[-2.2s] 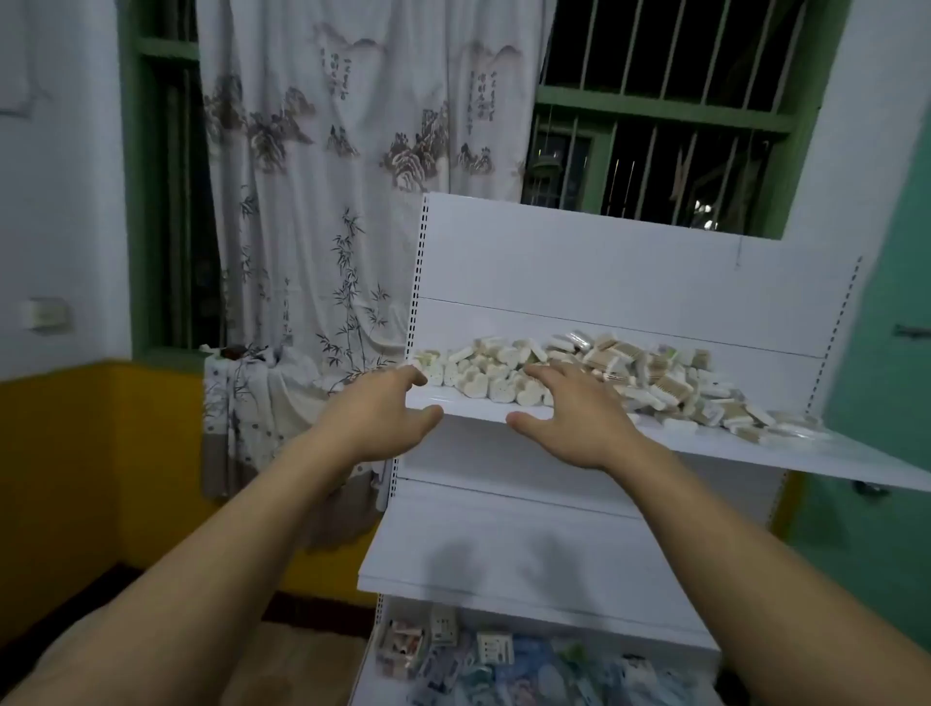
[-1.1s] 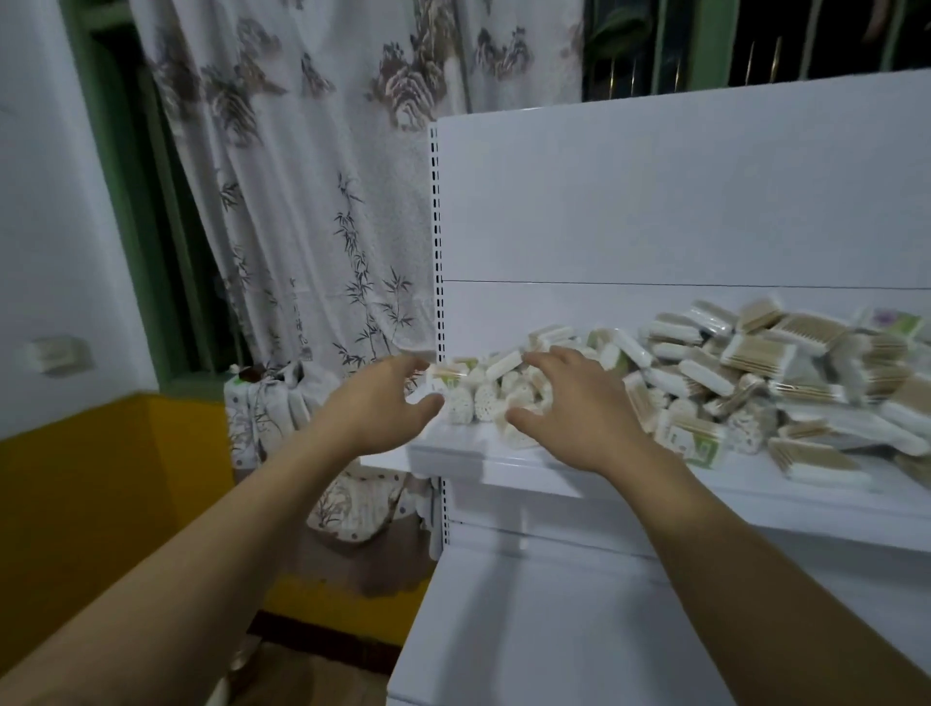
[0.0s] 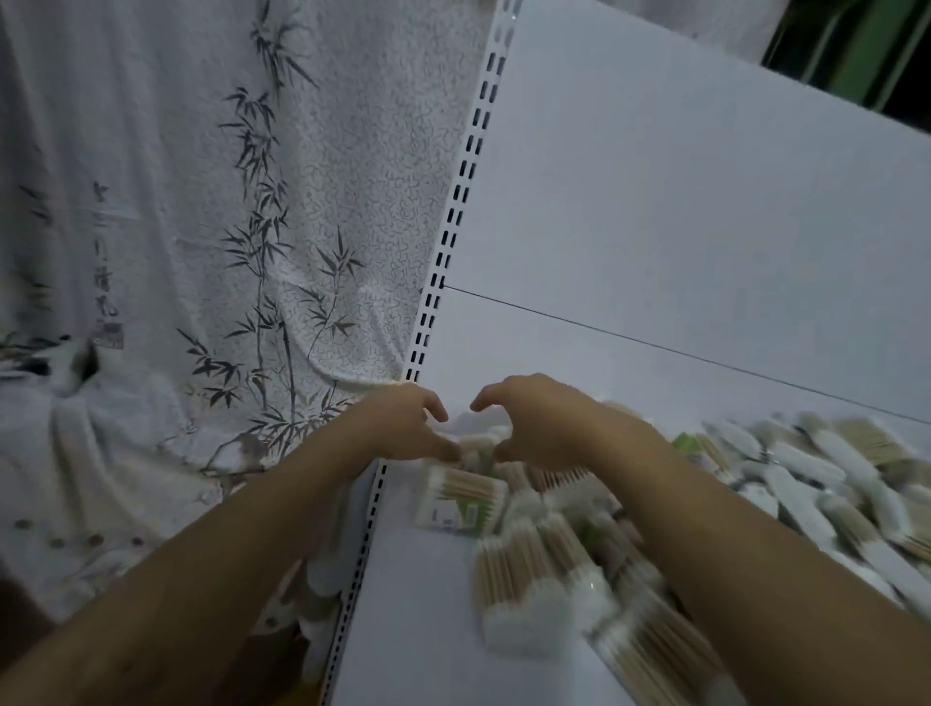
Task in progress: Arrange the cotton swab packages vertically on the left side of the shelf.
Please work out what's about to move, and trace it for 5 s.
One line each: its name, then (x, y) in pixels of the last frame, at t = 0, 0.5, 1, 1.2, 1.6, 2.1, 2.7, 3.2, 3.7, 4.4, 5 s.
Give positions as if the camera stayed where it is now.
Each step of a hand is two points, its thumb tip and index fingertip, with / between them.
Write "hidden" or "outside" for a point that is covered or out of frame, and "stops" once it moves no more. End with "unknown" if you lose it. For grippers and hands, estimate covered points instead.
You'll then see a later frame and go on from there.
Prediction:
heart-shaped swab box with green label: (473, 441) (471, 452) (444, 431) (447, 432) (455, 423) (457, 420) (456, 414) (465, 408) stops
heart-shaped swab box with green label: (463, 502) (463, 502) (463, 502) (463, 502) (463, 502) (463, 502) (463, 502) (451, 495) (457, 420) (451, 417) (457, 429)
left hand: (463, 456)/(448, 418) (457, 469)/(450, 442) (446, 407)/(435, 400) (465, 405)/(449, 380) (453, 417)/(453, 390) (461, 409)/(449, 381) (468, 407)/(466, 383) (436, 524)/(446, 461) (461, 418)/(469, 380) (461, 443)/(440, 388) (460, 445)/(445, 400)
right hand: (494, 444)/(468, 394) (483, 458)/(465, 407) (483, 447)/(474, 408) (491, 440)/(482, 416) (494, 446)/(483, 416) (503, 440)/(492, 416) (497, 444)/(486, 405) (473, 516)/(450, 470) (484, 447)/(480, 406) (496, 432)/(497, 408) (488, 452)/(498, 430)

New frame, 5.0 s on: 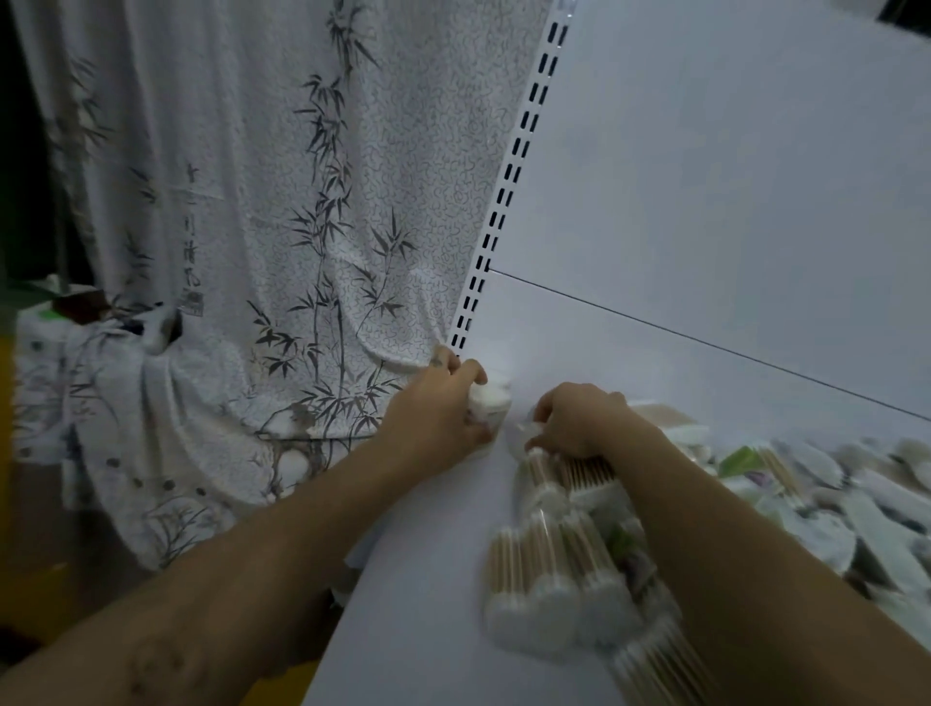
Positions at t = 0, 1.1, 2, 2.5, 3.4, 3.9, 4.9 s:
clear heart-shaped swab box: (529, 437) (479, 428) hidden hidden (490, 427) stops
heart-shaped box of wooden swabs: (529, 587) (529, 587) (529, 587) (529, 587) (509, 542) (483, 477) (501, 474)
heart-shaped box of wooden swabs: (598, 579) (598, 579) (598, 579) (598, 579) (598, 579) (598, 579) (584, 603)
left hand: (489, 424)/(478, 378) (485, 448)/(488, 390) (546, 434)/(545, 390) (616, 525)/(603, 482) (530, 525)/(510, 494) (517, 477)/(481, 397) (564, 621)/(619, 585)
right hand: (520, 437)/(534, 416) (529, 403)/(519, 388) (641, 486)/(605, 433) (658, 562)/(628, 511) (625, 549)/(577, 481) (554, 479)/(526, 444) (661, 562)/(618, 509)

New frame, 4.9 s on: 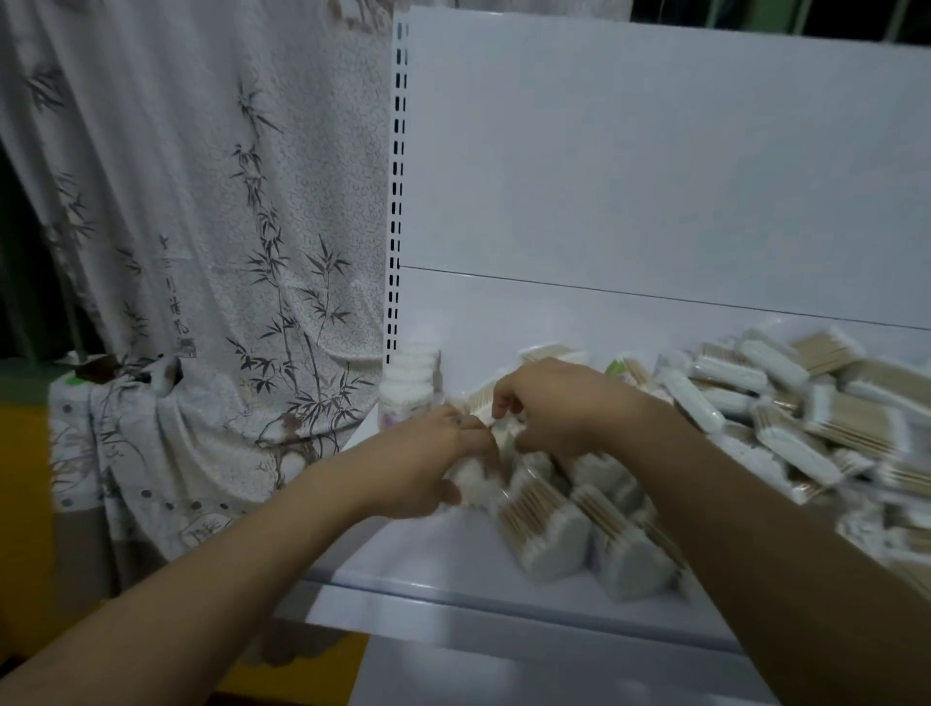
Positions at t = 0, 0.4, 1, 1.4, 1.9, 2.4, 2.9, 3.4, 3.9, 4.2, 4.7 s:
heart-shaped box of wooden swabs: (474, 477) (442, 431) (421, 443) (417, 440) (416, 426) (409, 432) (406, 455) (419, 434) (402, 452) (406, 457) (410, 455)
clear heart-shaped swab box: (463, 429) (463, 429) (463, 429) (463, 429) (449, 420) (462, 408) (469, 359) hidden hidden hidden hidden
left hand: (462, 493)/(500, 462) (442, 423)/(442, 395) (432, 428)/(415, 396) (425, 423)/(414, 387) (432, 426)/(418, 373) (434, 438)/(420, 387) (484, 403)/(471, 314) (430, 459)/(410, 384) (408, 489)/(370, 403) (405, 497)/(355, 408) (420, 495)/(362, 425)
right hand: (516, 435)/(490, 409) (486, 399)/(472, 389) (491, 417)/(471, 414) (478, 414)/(459, 404) (428, 449)/(454, 402) (441, 395)/(461, 370) (460, 323)/(494, 362) (418, 427)/(401, 382) (389, 487)/(413, 403) (389, 486)/(427, 416) (404, 488)/(420, 424)

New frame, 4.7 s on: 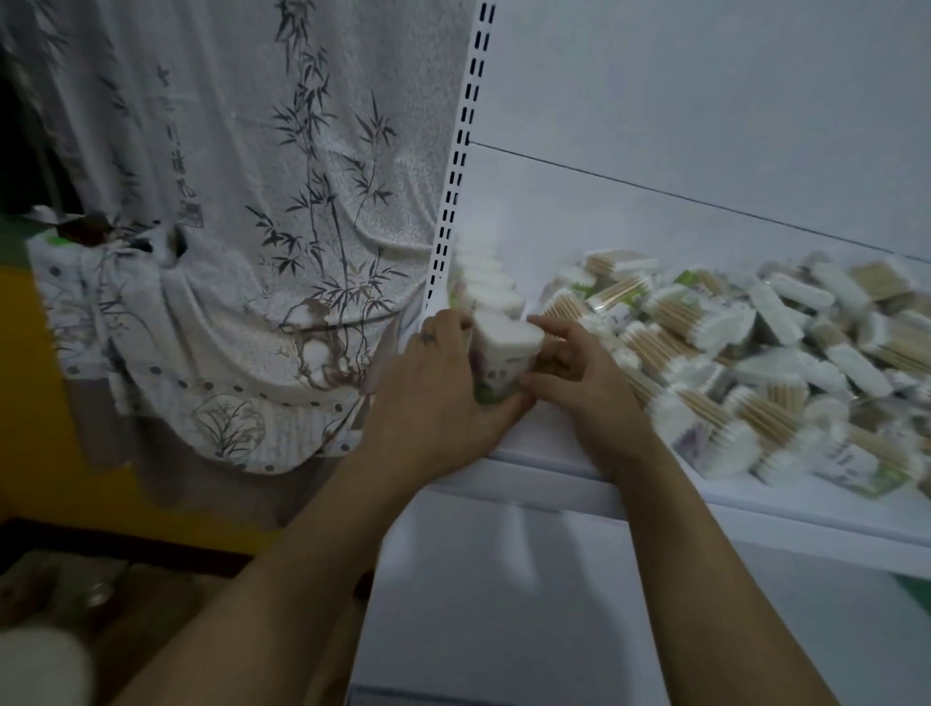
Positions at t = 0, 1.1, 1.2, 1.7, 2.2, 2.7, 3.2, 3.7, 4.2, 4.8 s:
heart-shaped box of wooden swabs: (503, 354) (490, 365) (493, 368) stops
heart-shaped box of wooden swabs: (662, 410) (662, 410) (662, 410) (662, 410) (662, 410) (662, 410) (658, 426) (666, 376) (586, 206) (516, 268)
left hand: (538, 389)/(469, 317) (527, 373)/(471, 289) (533, 341)/(472, 273) (473, 251)/(501, 272) (484, 241)/(487, 274) (644, 364)/(634, 311) (655, 455)/(639, 376) (639, 346)/(650, 331) (585, 184)/(597, 153) (494, 244)/(501, 238)
right hand: (516, 382)/(522, 323) (539, 335)/(543, 336) (546, 320)/(539, 325) (550, 264)/(529, 278) (546, 246)/(489, 278) (648, 345)/(629, 321) (700, 411)/(671, 366) (662, 400)/(655, 309) (581, 213)/(587, 166) (525, 271)/(518, 250)

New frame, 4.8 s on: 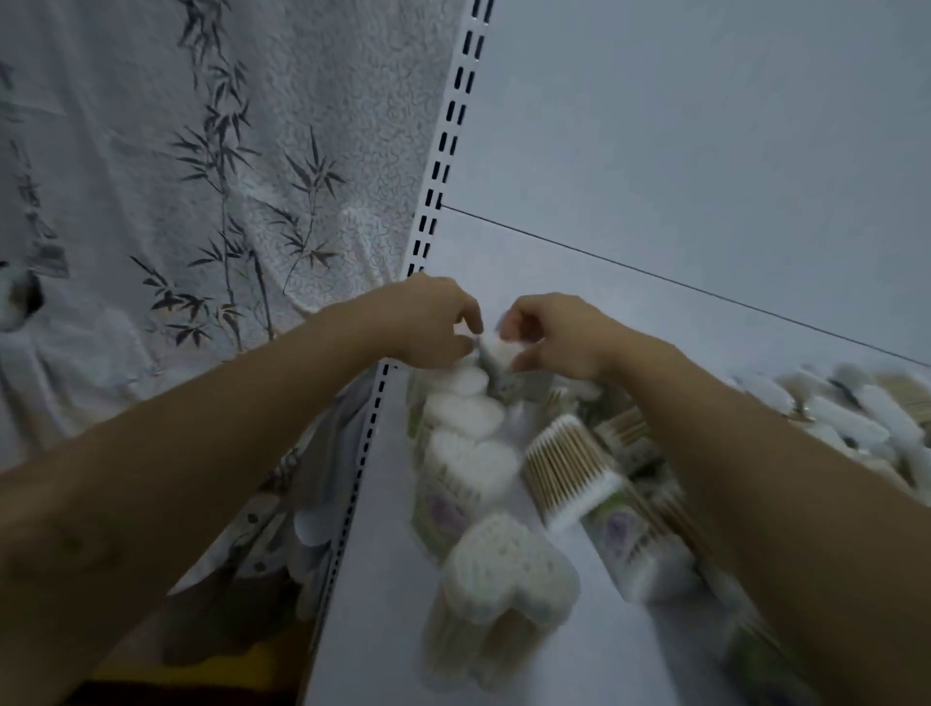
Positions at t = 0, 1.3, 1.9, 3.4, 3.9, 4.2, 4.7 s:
heart-shaped swab box with flower label: (637, 546) (648, 548) (670, 475) (539, 361) (534, 388) (522, 381) (526, 400)
heart-shaped swab box with flower label: hidden hidden hidden (581, 457) (581, 457) (583, 471) (593, 474)
left hand: (475, 336)/(483, 322) (632, 501)/(629, 456) (673, 477)/(654, 386) (579, 369)/(539, 323) (531, 410)/(549, 355) (534, 390)/(537, 356) (555, 396)/(554, 363)
right hand: (513, 367)/(504, 337) (640, 591)/(618, 481) (681, 500)/(639, 428) (567, 385)/(561, 349) (563, 392)/(556, 366) (545, 444)/(527, 419) (591, 488)/(569, 479)

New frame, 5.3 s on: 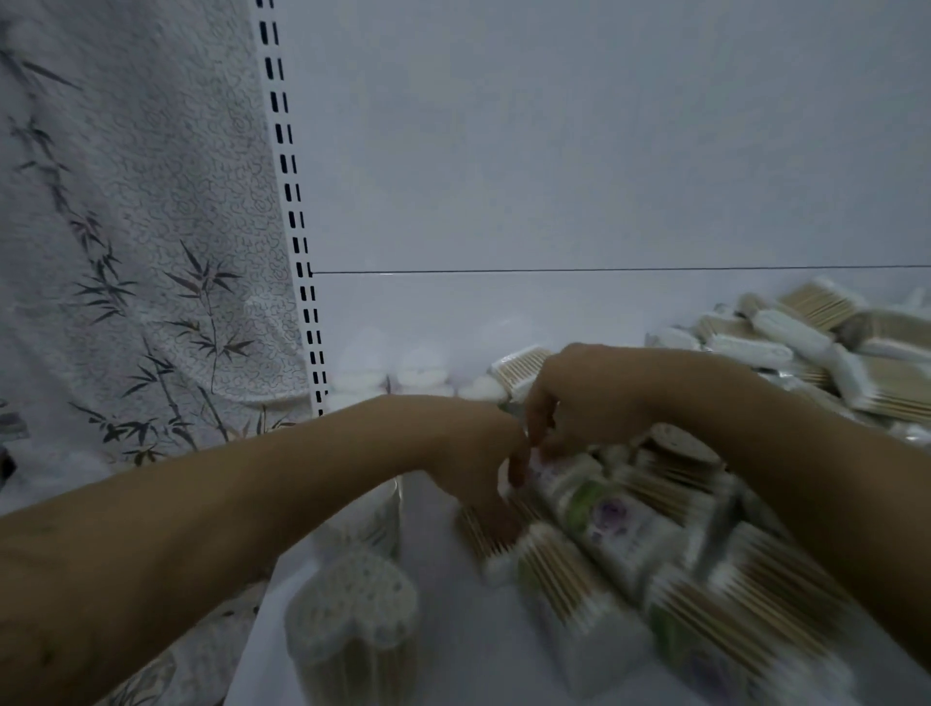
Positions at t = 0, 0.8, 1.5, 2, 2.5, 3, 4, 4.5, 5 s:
heart-shaped swab box with flower label: (521, 444) (420, 425) (432, 447) (428, 471) (436, 451) (432, 452) hidden hidden hidden
small flat pack of swabs: (492, 539) (492, 539) (492, 539) (492, 539) (492, 539) (492, 539) (506, 562) (543, 540) (738, 290)
left hand: (514, 529)/(520, 478) (439, 391)/(438, 361) (376, 399)/(424, 399) (450, 451)/(449, 412) (450, 435)/(453, 399) (447, 434)/(443, 395) (520, 543)/(497, 487) (517, 545)/(500, 478) (722, 356)/(669, 270)
right hand: (536, 446)/(531, 446) (482, 395)/(481, 360) (410, 466)/(440, 408) (468, 451)/(475, 422) (466, 434)/(471, 410) (481, 437)/(495, 407) outside/(583, 556) (620, 554)/(605, 484) (718, 281)/(700, 248)

